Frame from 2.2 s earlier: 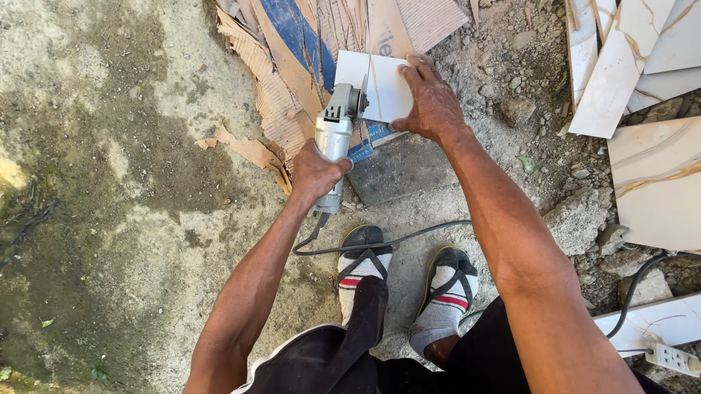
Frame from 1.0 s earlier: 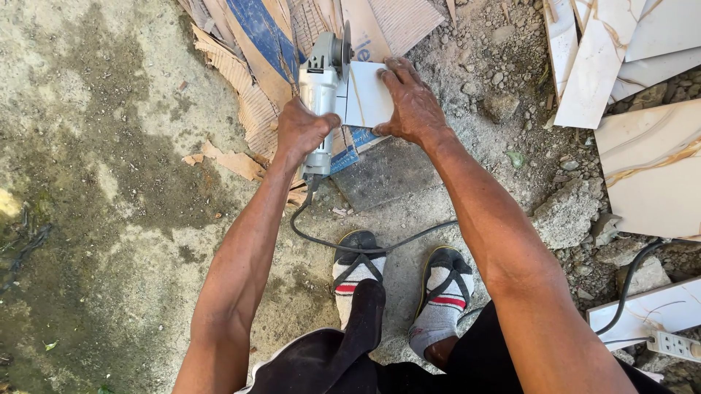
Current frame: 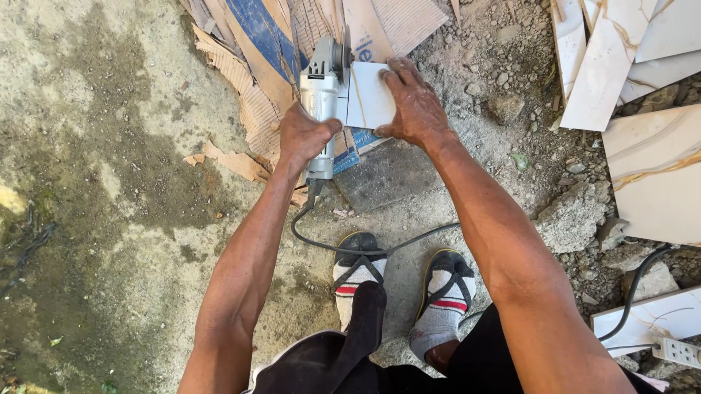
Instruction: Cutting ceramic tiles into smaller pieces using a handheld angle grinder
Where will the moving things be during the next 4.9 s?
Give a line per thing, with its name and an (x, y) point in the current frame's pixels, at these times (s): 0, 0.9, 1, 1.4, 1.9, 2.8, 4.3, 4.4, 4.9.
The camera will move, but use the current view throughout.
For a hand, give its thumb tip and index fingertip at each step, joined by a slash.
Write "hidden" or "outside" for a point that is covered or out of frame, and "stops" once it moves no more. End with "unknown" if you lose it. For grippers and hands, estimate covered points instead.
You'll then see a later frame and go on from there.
silver angle grinder: (321, 100) (321, 102) (321, 102) (321, 108) (325, 110) (325, 124) (317, 128) (308, 123) (208, 100)
larger white square tile piece: (370, 95) (371, 93) (370, 93) (373, 91) (377, 87) (379, 80) (425, 66) (424, 65) (425, 37)
small white tile piece: hidden hidden hidden hidden hidden hidden (357, 31) (357, 31) (336, 21)
left hand: (334, 126)/(320, 113) (335, 128)/(319, 117) (335, 127)/(319, 119) (335, 132)/(318, 122) (338, 135)/(321, 125) (338, 150)/(322, 136) (334, 162)/(320, 134) (325, 155)/(307, 127) (242, 131)/(222, 107)
right hand: (381, 135)/(382, 71) (381, 134)/(382, 69) (380, 135)/(382, 69) (382, 131)/(384, 67) (385, 129)/(388, 63) (386, 123)/(389, 57) (418, 113)/(444, 37) (409, 110)/(445, 33) (331, 61)/outside

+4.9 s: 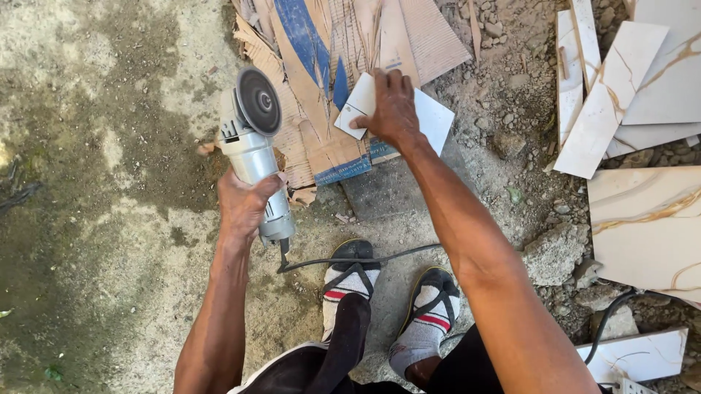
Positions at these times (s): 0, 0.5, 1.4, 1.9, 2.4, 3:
silver angle grinder: (253, 156) (266, 143) (275, 140) (356, 105) (427, 108) (456, 131)
larger white square tile piece: (432, 120) (432, 120) (410, 128) (449, 116) stops
small white tile piece: (360, 101) (355, 99) (407, 72) stops
left hand: (279, 184)/(262, 162) (298, 173)/(280, 153) (304, 164)/(289, 152) (379, 120)/(373, 118) (450, 136)/(442, 132) (384, 125)/(367, 106)
right hand: (349, 128)/(373, 69) (351, 105)/(365, 89) (411, 94)/(426, 74) (361, 202)/(394, 161) (415, 182)/(436, 159) (421, 172)/(432, 172)

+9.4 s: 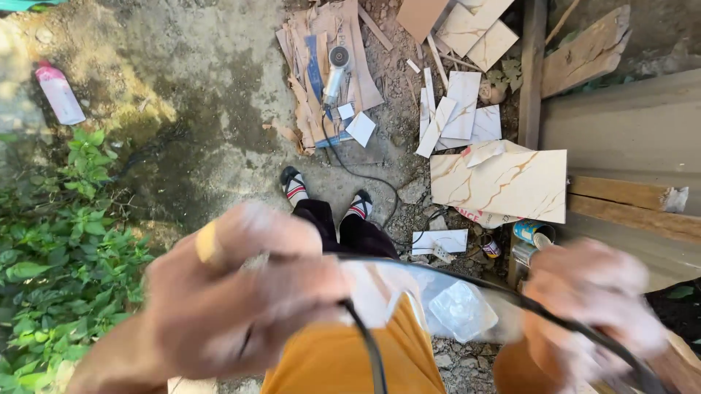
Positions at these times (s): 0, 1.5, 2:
small white tile piece: (346, 111) (346, 111) (343, 95)
clear safety glasses with black frame: (438, 298) (348, 169) (370, 127)
left hand: (346, 299)/(349, 277) (298, 128)/(297, 127) (332, 107)/(346, 97)
right hand: (553, 345)/(552, 309) (342, 186)/(342, 193) (363, 142)/(363, 145)

